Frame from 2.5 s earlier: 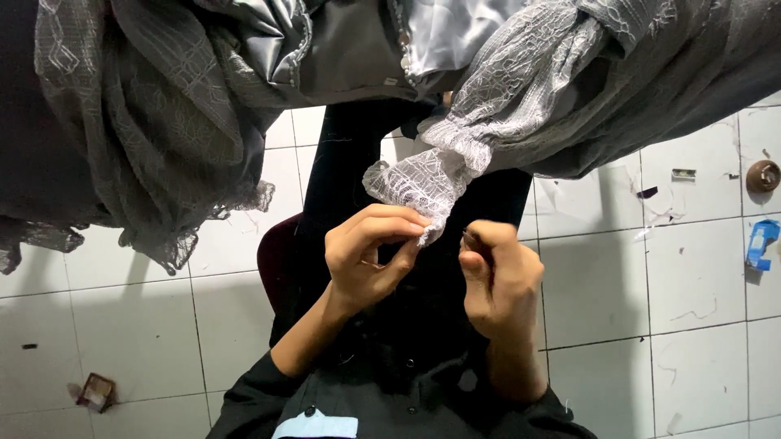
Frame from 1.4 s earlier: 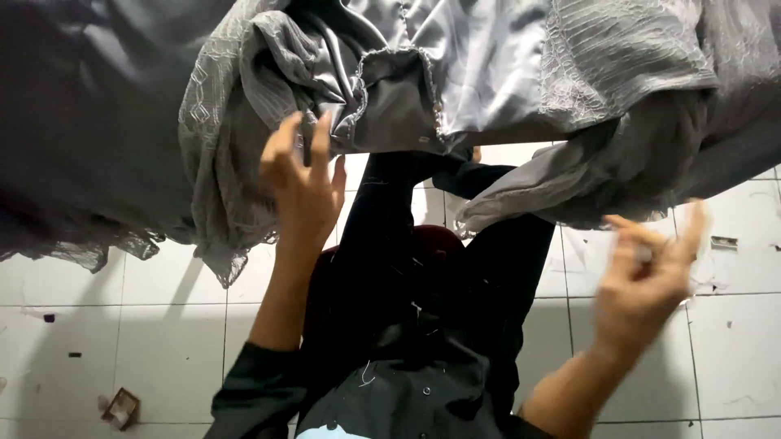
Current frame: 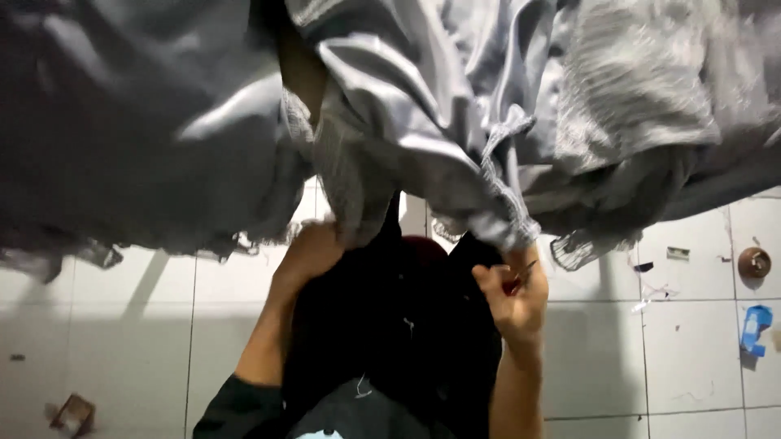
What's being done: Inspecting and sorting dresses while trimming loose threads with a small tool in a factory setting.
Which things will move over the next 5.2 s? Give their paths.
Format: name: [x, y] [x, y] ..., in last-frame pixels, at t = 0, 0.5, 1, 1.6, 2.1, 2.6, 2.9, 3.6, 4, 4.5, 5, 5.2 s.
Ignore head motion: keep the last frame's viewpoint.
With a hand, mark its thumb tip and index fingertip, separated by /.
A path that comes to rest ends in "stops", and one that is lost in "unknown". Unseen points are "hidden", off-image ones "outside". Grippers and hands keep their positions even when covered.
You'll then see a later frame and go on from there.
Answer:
grey lace and satin dress: [476, 104] [537, 47] [498, 26] [500, 26] [508, 32] [510, 35] [512, 38] [517, 33] [524, 21] [539, 6] [546, 8] [544, 10]
red-handled thread snips: [517, 280] [540, 242] [572, 133] [562, 173] [546, 177] [539, 174] [561, 182] [597, 187] [590, 179] [495, 154] [502, 155] [502, 156]
left hand: [354, 232]/[344, 232] outside [484, 15]/[456, 1] [501, 86]/[488, 102] [495, 127]/[534, 87] [496, 153]/[550, 83] [506, 132]/[533, 91] [513, 77]/[507, 76] [509, 84]/[497, 82] [513, 88]/[500, 84] stops
right hand: [475, 262]/[504, 219] [513, 228]/[543, 177] [537, 106]/[547, 97] [541, 139]/[531, 165] [514, 146]/[526, 139] [502, 151]/[514, 143] [526, 153]/[529, 144] [571, 150]/[570, 154] [559, 160]/[579, 157] [506, 154]/[456, 135] [513, 154]/[466, 146] [513, 150]/[468, 150]

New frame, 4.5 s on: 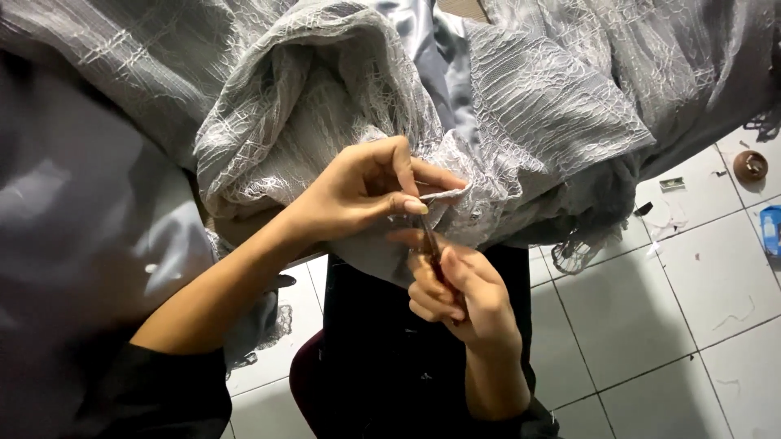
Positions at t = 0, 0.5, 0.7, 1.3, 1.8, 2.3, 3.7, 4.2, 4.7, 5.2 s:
red-handled thread snips: [434, 250] [444, 244] [444, 245] [442, 245] [441, 250] [445, 250] [490, 240] [488, 240] [469, 242] [471, 250]
left hand: [421, 208]/[410, 200] [425, 208]/[410, 204] [426, 208]/[411, 203] [425, 210]/[411, 205] [423, 203]/[409, 201] [423, 212]/[409, 209] [428, 256]/[419, 245] [432, 250]/[441, 221] [444, 262]/[454, 226] [446, 233]/[447, 228]
right hand: [445, 251]/[392, 238] [454, 238]/[406, 246] [452, 237]/[409, 249] [449, 237]/[411, 254] [448, 244]/[412, 262] [453, 244]/[415, 258] [451, 219]/[470, 206] [449, 220]/[449, 235] [423, 240]/[445, 256] [419, 242]/[437, 234]

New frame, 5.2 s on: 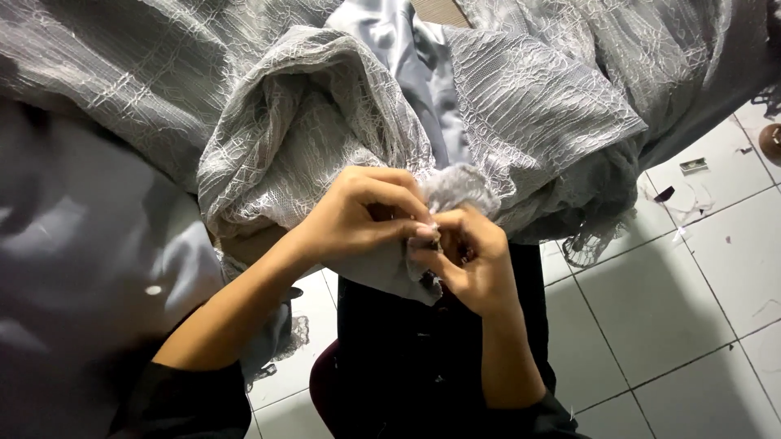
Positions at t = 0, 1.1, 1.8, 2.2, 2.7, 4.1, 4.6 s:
red-handled thread snips: [464, 251] [502, 227] [441, 242] [440, 238] [442, 238] [496, 244] [545, 257]
left hand: [434, 236]/[434, 231] [428, 205]/[433, 203] [426, 203]/[427, 201] [427, 206]/[425, 204] [419, 201]/[421, 203] [398, 178]/[408, 180] [409, 213]/[416, 191]
right hand: [412, 247]/[429, 237] [461, 218]/[471, 205] [449, 230]/[420, 244] [446, 223]/[425, 240] [448, 231]/[425, 243] [453, 221]/[458, 221] [494, 218]/[502, 215]

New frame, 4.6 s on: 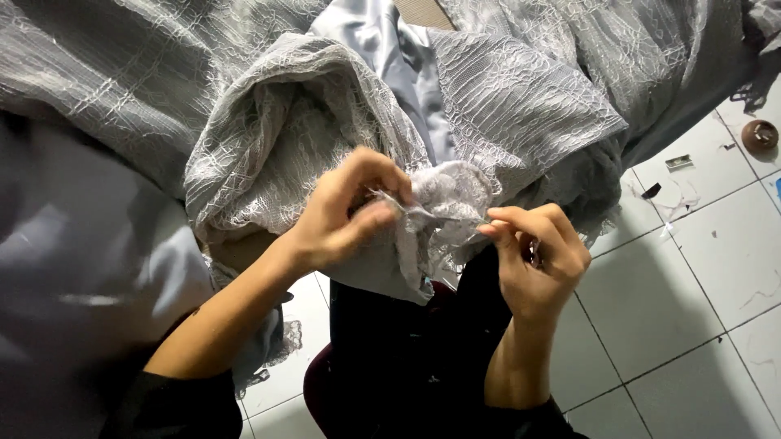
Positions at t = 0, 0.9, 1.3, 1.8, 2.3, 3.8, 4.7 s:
grey lace and satin dress: [403, 126] [405, 121] [406, 120] [408, 123] [414, 119] [423, 133] [393, 130]
red-handled thread snips: [535, 252] [481, 311] [564, 342] [449, 282] [444, 255] [566, 225] [531, 217]
left hand: [400, 212]/[406, 190] [434, 217]/[438, 191] [425, 198]/[423, 162] [404, 196]/[432, 190] [405, 224]/[422, 216] [418, 203]/[421, 165] [426, 186]/[434, 177]
right hand: [484, 215]/[491, 212] [425, 299]/[439, 297] [481, 360]/[492, 344] [407, 281]/[436, 246] [424, 257]/[438, 233] [519, 224]/[516, 219] [488, 207]/[487, 204]

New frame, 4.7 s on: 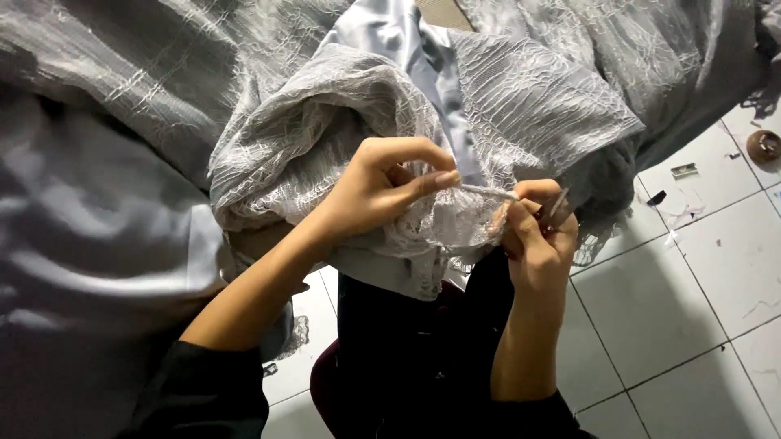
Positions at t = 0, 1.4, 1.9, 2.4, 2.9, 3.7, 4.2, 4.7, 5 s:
grey lace and satin dress: [421, 122] [437, 120] [425, 121] [425, 118] [432, 116] [437, 120] [444, 122] stops
red-handled thread snips: [553, 211] [457, 218] [442, 208] [446, 206] [500, 206] [517, 201] [507, 200] [501, 231] [457, 247]
left hand: [454, 177]/[462, 168] [421, 181]/[452, 167] [411, 175]/[447, 160] [411, 170]/[444, 159] [383, 224]/[411, 225] [461, 212]/[464, 200] [439, 182]/[439, 184] [400, 203]/[408, 208] [421, 247]/[430, 258]
right hand: [510, 201]/[509, 198] [446, 225]/[454, 217] [430, 215]/[444, 208] [438, 213]/[448, 211] [486, 207]/[495, 196] [503, 202]/[506, 194] [494, 197]/[494, 190] [483, 230]/[494, 218] [447, 254]/[455, 231]

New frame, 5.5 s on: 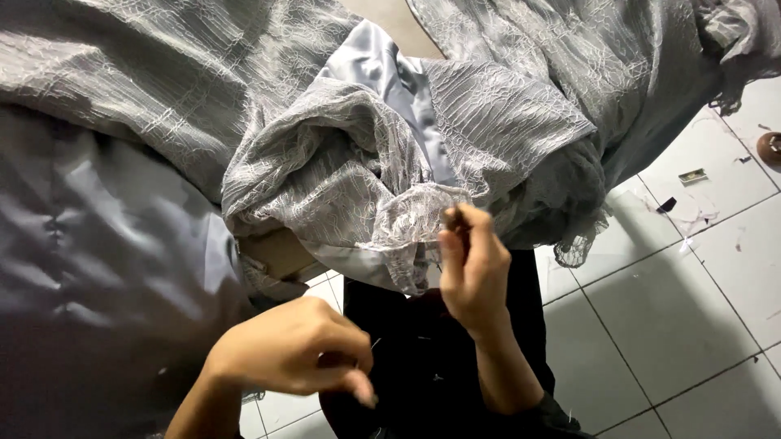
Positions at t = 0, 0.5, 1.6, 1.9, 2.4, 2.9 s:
red-handled thread snips: [455, 222] [485, 223] [454, 268] [469, 249] [463, 251] [448, 243]
left hand: [371, 387]/[360, 375] [373, 264]/[364, 247] [407, 261]/[399, 241] [409, 258]/[401, 224] [423, 244]/[419, 238] [421, 243]/[419, 237]
right hand: [444, 235]/[447, 219] [456, 215]/[460, 211] [412, 264]/[410, 255] [430, 244]/[428, 247] [422, 248]/[433, 238] [429, 247]/[435, 242]

